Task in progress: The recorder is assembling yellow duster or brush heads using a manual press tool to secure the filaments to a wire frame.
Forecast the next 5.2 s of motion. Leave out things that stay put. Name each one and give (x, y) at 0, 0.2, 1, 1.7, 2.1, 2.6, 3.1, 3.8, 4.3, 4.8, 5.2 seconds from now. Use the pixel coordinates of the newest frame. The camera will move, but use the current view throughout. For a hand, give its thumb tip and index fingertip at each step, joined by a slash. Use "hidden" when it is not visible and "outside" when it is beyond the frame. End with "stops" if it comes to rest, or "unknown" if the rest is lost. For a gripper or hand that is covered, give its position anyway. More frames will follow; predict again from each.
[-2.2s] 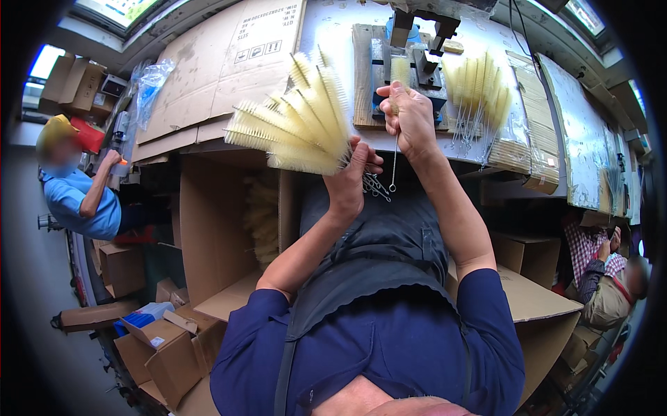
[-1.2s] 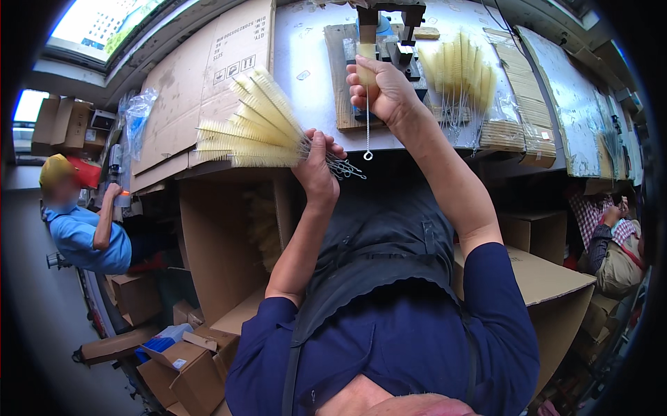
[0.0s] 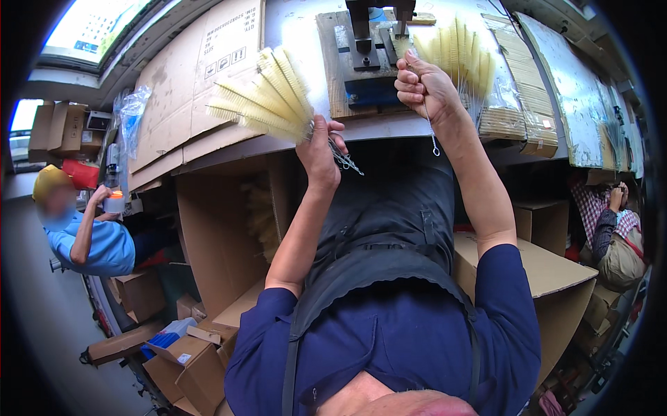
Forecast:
bunch of yellow bottle brushes: (273, 102) (271, 102) (303, 115) (280, 140) (269, 127) (269, 122) (266, 122) (277, 113) (283, 104) (309, 100) (341, 96)
yellow wire-handled bottle brush: (413, 73) (431, 69) hidden hidden hidden hidden hidden hidden hidden hidden hidden
yellow wire-handled bottle brush: hidden hidden (340, 86) (375, 79) (363, 34) (336, 49) (362, 75) (410, 77) (430, 71) hidden hidden
left hand: (319, 116)/(325, 114) (319, 119)/(321, 114) (349, 141)/(350, 132) (336, 159)/(337, 160) (324, 143)/(325, 142) (323, 136)/(324, 135) (319, 134)/(319, 132) (329, 132)/(328, 130) (320, 122)/(336, 129) (342, 119)/(349, 126) (369, 132)/(355, 122)
right hand: (410, 52)/(405, 66) (431, 49)/(421, 64) (347, 79)/(345, 85) (377, 59)/(370, 67) (382, 46)/(362, 59) (356, 30)/(342, 53) (365, 62)/(352, 79) (414, 60)/(408, 76) (435, 55)/(423, 73) (410, 64)/(409, 59) (355, 93)/(355, 91)

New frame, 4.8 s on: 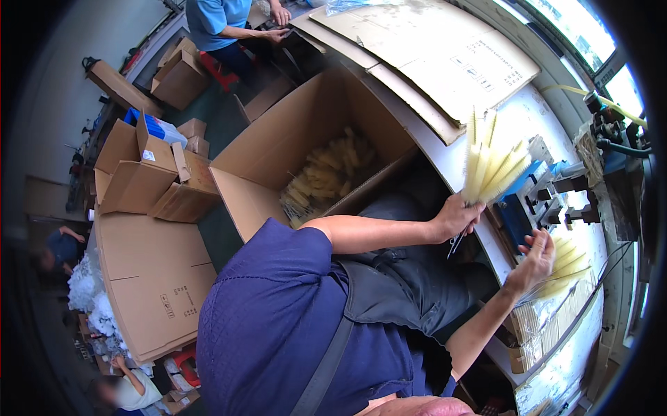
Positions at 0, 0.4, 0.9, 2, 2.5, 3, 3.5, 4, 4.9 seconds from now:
bunch of yellow bottle brushes: (488, 168) (501, 194) (495, 199) (467, 151) (469, 144) (468, 150) (460, 145) (489, 181) (459, 147)
yellow wire-handled bottle brush: hidden (513, 209) (550, 258) (537, 209) (530, 228) (536, 241) (547, 240) hidden hidden
left hand: (485, 203)/(481, 211) (486, 231)/(484, 214) (480, 238)/(480, 236) (471, 198)/(471, 198) (473, 194)/(473, 195) (472, 197)/(472, 197) (468, 188)/(466, 201) (486, 227)/(487, 223) (473, 188)/(473, 192)
right hand: (546, 236)/(547, 232) (513, 207)/(510, 204) (569, 248)/(563, 230) (560, 208)/(537, 189) (540, 223)/(530, 219) (549, 233)/(539, 230) (561, 241)/(552, 238) (519, 211)/(518, 210) (542, 212)/(527, 209)

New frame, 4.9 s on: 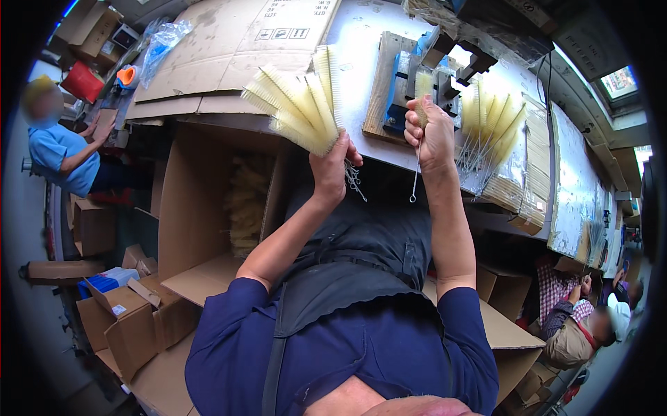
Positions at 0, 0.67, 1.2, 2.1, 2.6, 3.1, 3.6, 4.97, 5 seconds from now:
bunch of yellow bottle brushes: (304, 112) (299, 107) (305, 105) (307, 106) (313, 106) (315, 102) (319, 109) (306, 119) (305, 118)
yellow wire-handled bottle brush: (422, 112) (421, 95) (440, 118) (441, 120) (451, 120) (455, 122) (462, 107) hidden hidden
left hand: (345, 133)/(349, 137) (343, 132)/(347, 135) (344, 130)/(349, 136) (346, 131)/(350, 137) (351, 132)/(356, 138) (347, 129)/(349, 131) (359, 135)/(357, 135) (346, 148)/(350, 147) (345, 146)/(349, 146)
right hand: (428, 96)/(412, 105) (437, 70)/(408, 77) (449, 103)/(435, 110) (447, 100)/(435, 110) (457, 100)/(443, 108) (462, 104)/(448, 112) (468, 100)/(472, 98) (428, 100)/(412, 109) (428, 99)/(413, 107)

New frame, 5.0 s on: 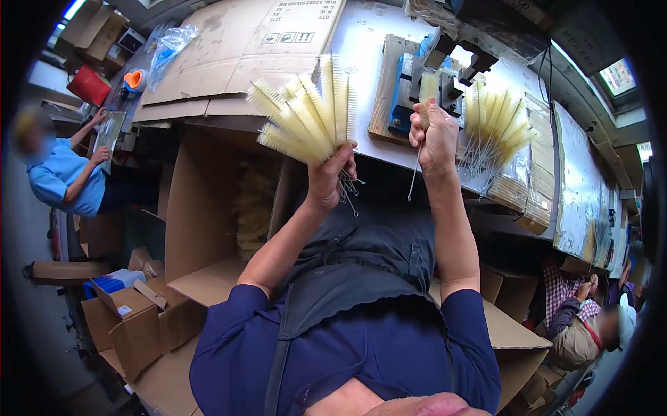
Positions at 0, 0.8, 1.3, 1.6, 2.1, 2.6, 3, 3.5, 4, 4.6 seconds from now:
bunch of yellow bottle brushes: (311, 121) (305, 110) (307, 105) (312, 109) (308, 106) (356, 119) (359, 132) (295, 125) (293, 119) (292, 116)
yellow wire-handled bottle brush: (425, 112) (424, 98) (448, 120) (451, 120) (459, 114) hidden hidden hidden hidden hidden
yellow wire-handled bottle brush: hidden hidden hidden hidden hidden (400, 128) (448, 138) (385, 189) (422, 108) (433, 90)
left hand: (350, 148)/(354, 147) (348, 134)/(351, 135) (347, 131)/(350, 132) (352, 135)/(354, 135) (347, 129)/(350, 133) (386, 150)/(383, 145) (390, 162)/(390, 161) (344, 143)/(348, 141) (339, 140)/(343, 138) (338, 136)/(342, 135)
right hand: (431, 99)/(416, 108) (432, 77)/(412, 85) (454, 105)/(443, 114) (455, 104)/(446, 114) (464, 102)/(454, 112) (426, 112)/(423, 107) (466, 106)/(445, 102) (391, 164)/(374, 170) (427, 87)/(412, 91) (445, 69)/(413, 75)

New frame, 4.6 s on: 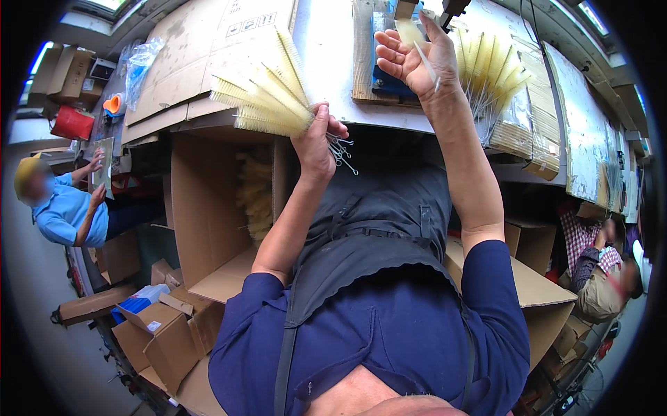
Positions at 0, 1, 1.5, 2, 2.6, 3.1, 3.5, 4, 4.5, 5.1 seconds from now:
bunch of yellow bottle brushes: (274, 98) (287, 88) (297, 89) (335, 173) (318, 121) (349, 118) (359, 117) (347, 114) (310, 131) (264, 107)
yellow wire-handled bottle brush: (415, 44) (441, 68) (467, 66) hidden hidden hidden hidden hidden hidden hidden
yellow wire-handled bottle brush: hidden hidden hidden (375, 174) (354, 102) (371, 131) (377, 136) (400, 84) (426, 65) (408, 61)
yellow wire-handled bottle brush: hidden hidden hidden hidden hidden hidden hidden hidden (383, 123) (296, 67)
left hand: (324, 108)/(329, 106) (338, 105)/(341, 105) (336, 109)/(337, 103) (337, 221)/(341, 223) (344, 153)/(348, 157) (364, 158)/(362, 151) (373, 158)/(369, 140) (372, 149)/(374, 158) (344, 169)/(346, 170) (311, 117)/(316, 118)
right hand: (422, 20)/(391, 33) (441, 51)/(432, 60) (465, 50)/(457, 58) (403, 142)/(398, 141) (358, 130)/(356, 130) (360, 132)/(356, 126) (365, 134)/(357, 121) (388, 89)/(381, 85) (430, 56)/(409, 61) (411, 43)/(399, 56)

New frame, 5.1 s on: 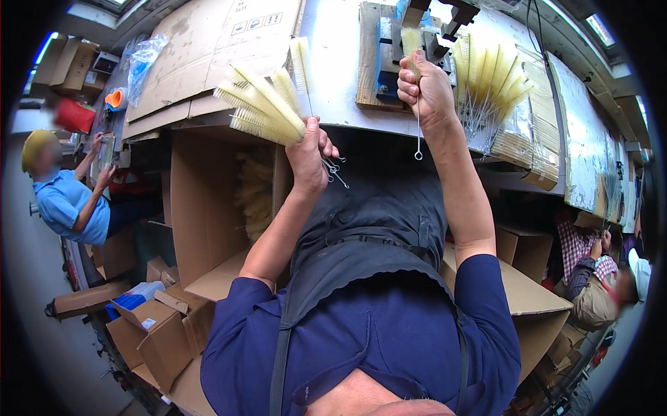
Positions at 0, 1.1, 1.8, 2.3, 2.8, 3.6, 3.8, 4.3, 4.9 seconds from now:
bunch of yellow bottle brushes: (269, 109) (282, 79) (291, 81) (287, 85) (353, 91) (284, 105) (278, 102) (280, 88) (270, 115)
yellow wire-handled bottle brush: (414, 69) (439, 81) (446, 80) (463, 80) hidden hidden hidden hidden hidden
yellow wire-handled bottle brush: (302, 71) (311, 47) (321, 52) (326, 46) (395, 63) (407, 29) (410, 29) (335, 35) (318, 48)
left hand: (315, 121)/(321, 122) (324, 91)/(328, 93) (331, 94)/(334, 97) (336, 96)/(341, 97) (390, 119)/(390, 122) (336, 111)/(343, 117) (332, 108)/(339, 115) (328, 98)/(333, 100) (313, 119)/(317, 123)
right hand: (417, 51)/(405, 64) (442, 63)/(427, 74) (443, 56)/(434, 69) (471, 55)/(461, 64) (395, 65)/(391, 69) (423, 45)/(400, 54) (429, 33)/(395, 46) (369, 53)/(360, 62) (324, 55)/(328, 47)

